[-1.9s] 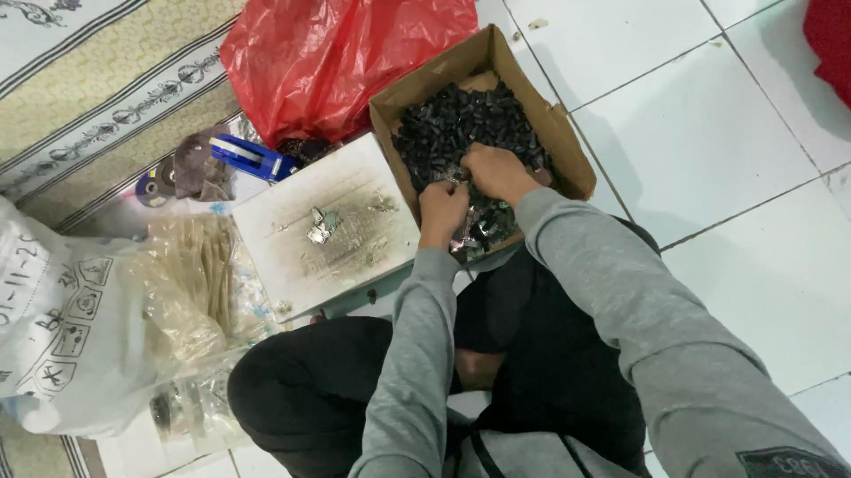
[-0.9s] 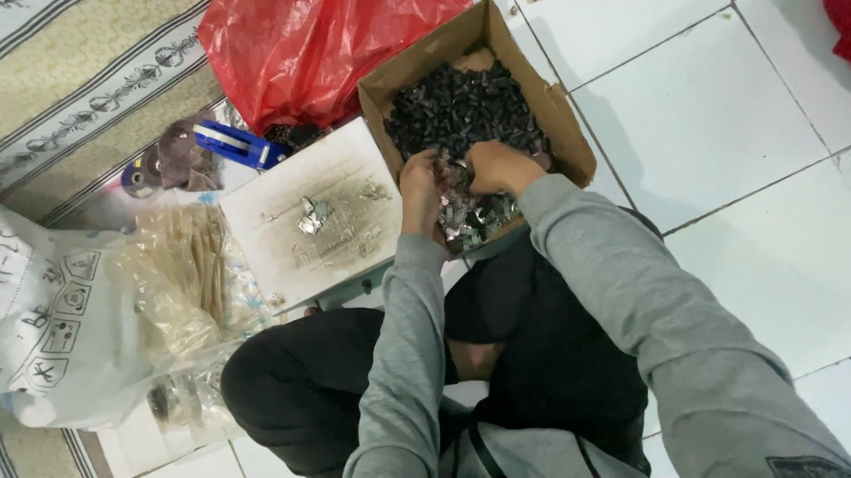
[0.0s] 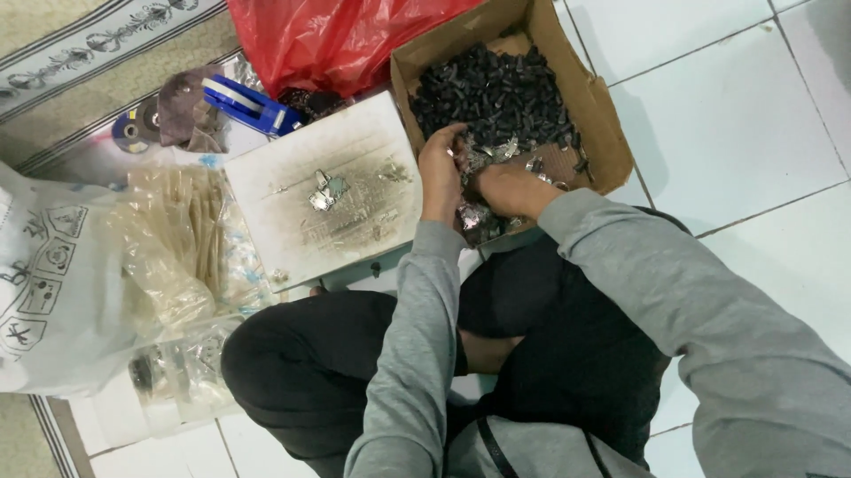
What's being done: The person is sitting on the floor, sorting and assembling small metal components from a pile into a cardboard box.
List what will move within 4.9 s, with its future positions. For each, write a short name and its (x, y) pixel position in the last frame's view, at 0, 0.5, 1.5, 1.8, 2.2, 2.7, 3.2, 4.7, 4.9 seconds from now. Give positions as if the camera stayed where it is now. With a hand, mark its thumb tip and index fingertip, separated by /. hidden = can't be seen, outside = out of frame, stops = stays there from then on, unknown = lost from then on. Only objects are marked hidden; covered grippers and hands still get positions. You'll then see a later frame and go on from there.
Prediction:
handful of small silver metal clips: (460, 154) (475, 155) (461, 145) (457, 145) (457, 147) (474, 151) (461, 157) (479, 161) (480, 160)
left hand: (450, 136)/(464, 124) (477, 140)/(481, 142) (442, 123)/(462, 120) (440, 121)/(459, 122) (443, 126)/(460, 126) (470, 123)/(482, 134) (448, 134)/(460, 148) (489, 153)/(490, 157) (489, 153)/(491, 152)
right hand: (493, 193)/(496, 199) (491, 148)/(490, 147) (491, 173)/(486, 162) (477, 182)/(476, 164) (483, 161)/(492, 171) (483, 136)/(478, 136) (483, 200)/(478, 199) (506, 146)/(509, 147) (509, 144)/(510, 147)

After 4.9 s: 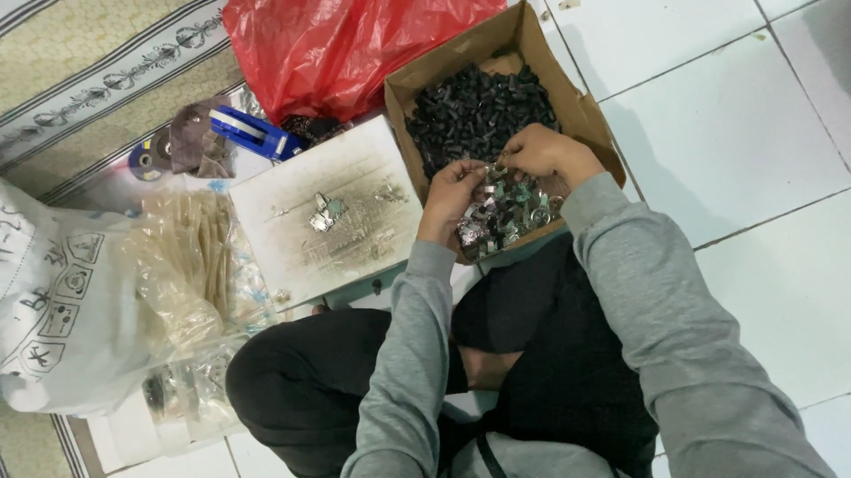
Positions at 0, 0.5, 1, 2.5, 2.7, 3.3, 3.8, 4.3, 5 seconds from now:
handful of small silver metal clips: (475, 177) (464, 179) (453, 173) (457, 174) (455, 173) (454, 172) (456, 173) (480, 184) (478, 179)
left hand: (483, 170)/(486, 169) (454, 154)/(469, 164) (437, 151)/(455, 160) (440, 151)/(458, 165) (440, 151)/(457, 164) (436, 149)/(455, 159) (437, 149)/(454, 159) (491, 182)/(492, 175) (479, 163)/(486, 160)
right hand: (502, 161)/(504, 163) (486, 168)/(493, 157) (466, 220)/(471, 227) (482, 208)/(480, 201) (481, 213)/(482, 209) (475, 225)/(473, 224) (484, 193)/(487, 189) (490, 174)/(498, 170) (480, 160)/(488, 169)

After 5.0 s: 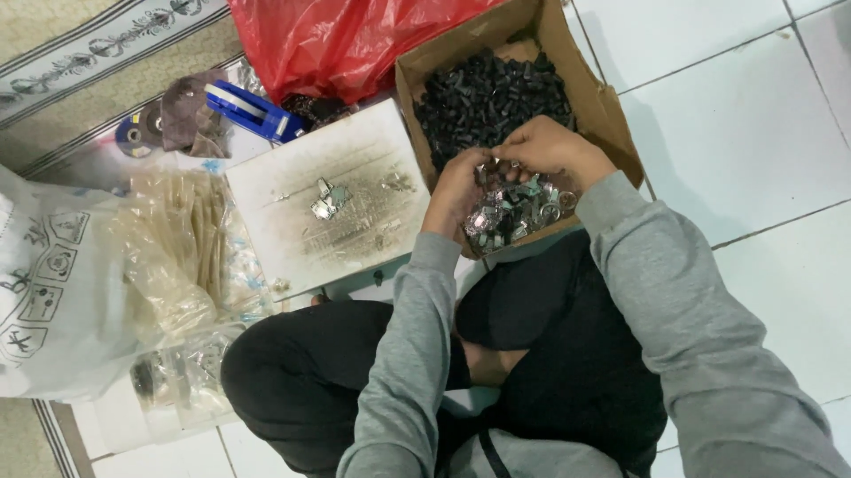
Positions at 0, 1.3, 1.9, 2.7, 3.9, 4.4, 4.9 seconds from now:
handful of small silver metal clips: (488, 171) (340, 189) (326, 205) stops
small bunch of silver metal clips: hidden hidden hidden hidden (517, 191) (515, 193) (487, 188)
left hand: (490, 155)/(497, 151) (330, 209)/(328, 188) (326, 245)/(293, 205) (499, 208)/(498, 196) (516, 199)/(521, 178) (515, 190)/(519, 181) (484, 166)/(493, 181)
right hand: (493, 152)/(500, 161) (339, 191)/(336, 178) (353, 218)/(332, 179) (547, 199)/(559, 183) (526, 183)/(520, 180) (554, 190)/(534, 179) (526, 209)/(521, 193)

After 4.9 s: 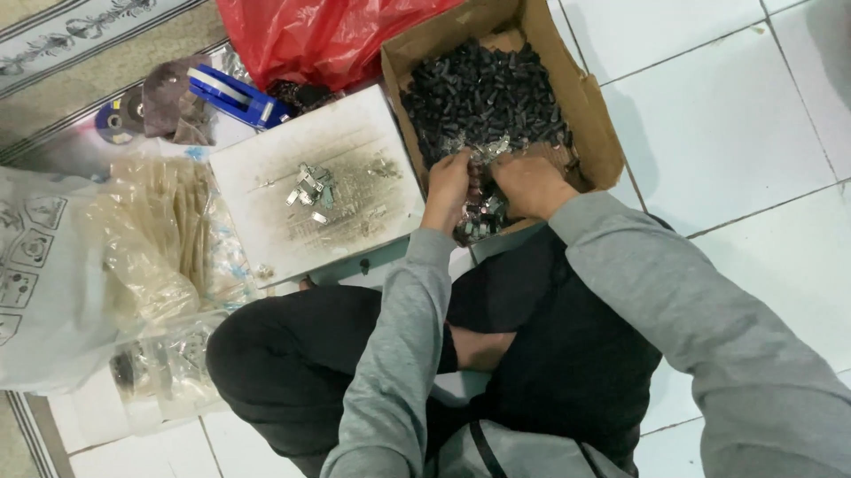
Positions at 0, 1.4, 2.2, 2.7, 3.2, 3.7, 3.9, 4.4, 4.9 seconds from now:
small bunch of silver metal clips: (472, 173) (482, 172) (393, 170) (319, 180) hidden hidden hidden hidden hidden
left hand: (468, 151)/(478, 166) (475, 151)/(494, 155) (403, 173)/(399, 158) (310, 194)/(304, 177) (316, 238)/(269, 169) (291, 214)/(271, 179) (243, 216)/(221, 197) (203, 250)/(203, 241) (256, 236)/(260, 239)
right hand: (510, 194)/(506, 179) (491, 158)/(489, 155) (399, 167)/(395, 155) (331, 176)/(318, 168) (344, 204)/(322, 167) (342, 189)/(323, 162) (344, 197)/(324, 167) (366, 207)/(350, 176) (371, 203)/(354, 175)

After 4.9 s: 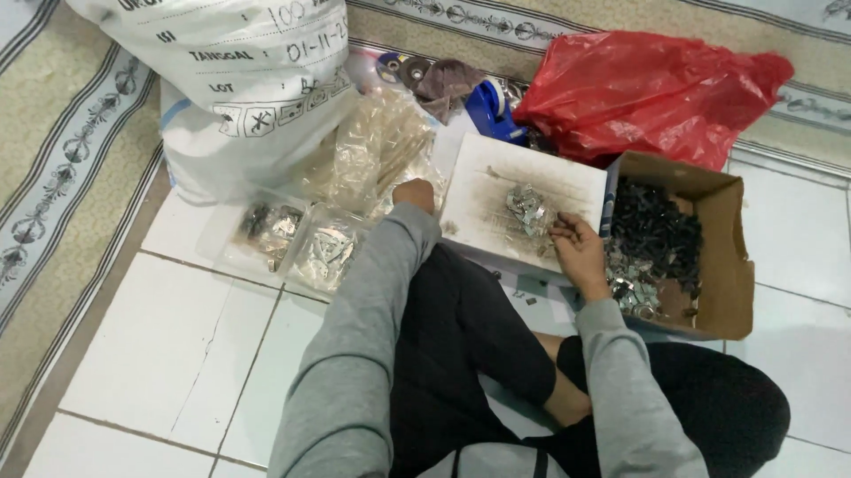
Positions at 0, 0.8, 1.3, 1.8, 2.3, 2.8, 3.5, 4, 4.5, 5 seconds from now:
small clear plastic bag: hidden hidden (412, 171) (482, 178) (544, 225) (550, 229) (554, 228) (562, 229) stops
left hand: (422, 203)/(420, 206) (414, 191)/(412, 187) (409, 185)/(410, 187) (479, 181)/(470, 182) (551, 221)/(536, 226) (556, 226)/(551, 230) (559, 225)/(555, 231) (563, 223)/(560, 228) (563, 231)/(561, 227) (555, 235)/(550, 233)
right hand: (555, 239)/(559, 213) (555, 238)/(558, 215) (558, 239)/(560, 216) (561, 235)/(565, 218) (537, 238)/(548, 219) (549, 234)/(545, 229) (552, 238)/(557, 219) (567, 236)/(571, 220) (561, 236)/(563, 224) (575, 237)/(581, 222)

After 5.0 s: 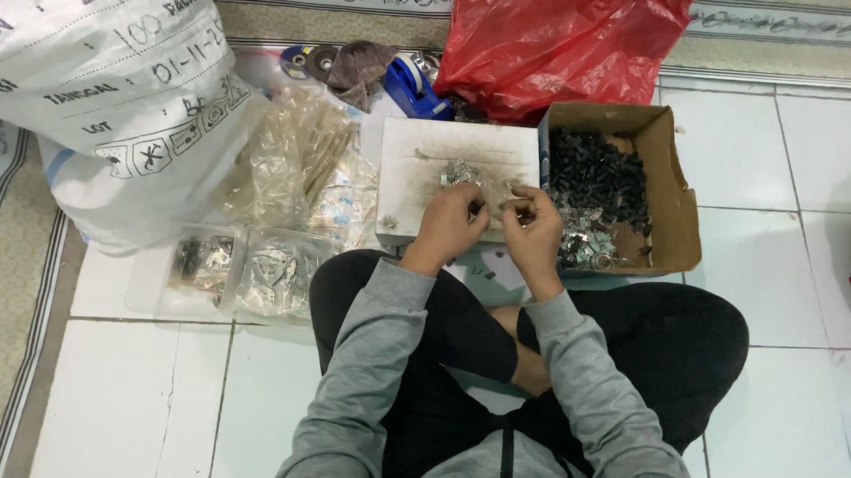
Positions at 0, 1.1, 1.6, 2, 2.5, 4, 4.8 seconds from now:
small clear plastic bag: (495, 203) (490, 204) (481, 205) (480, 206) (462, 185) (435, 176) (444, 163)
left hand: (487, 209)/(483, 208) (487, 209)/(485, 200) (474, 201)/(476, 195) (492, 225)/(502, 189) (475, 196)/(476, 168) (451, 184)/(441, 161) (459, 175)/(453, 146)
right hand: (510, 207)/(512, 190) (505, 209)/(494, 213) (479, 225)/(474, 225) (486, 211)/(483, 208) (477, 185)/(462, 184) (464, 179)/(471, 166) (464, 145)/(458, 144)

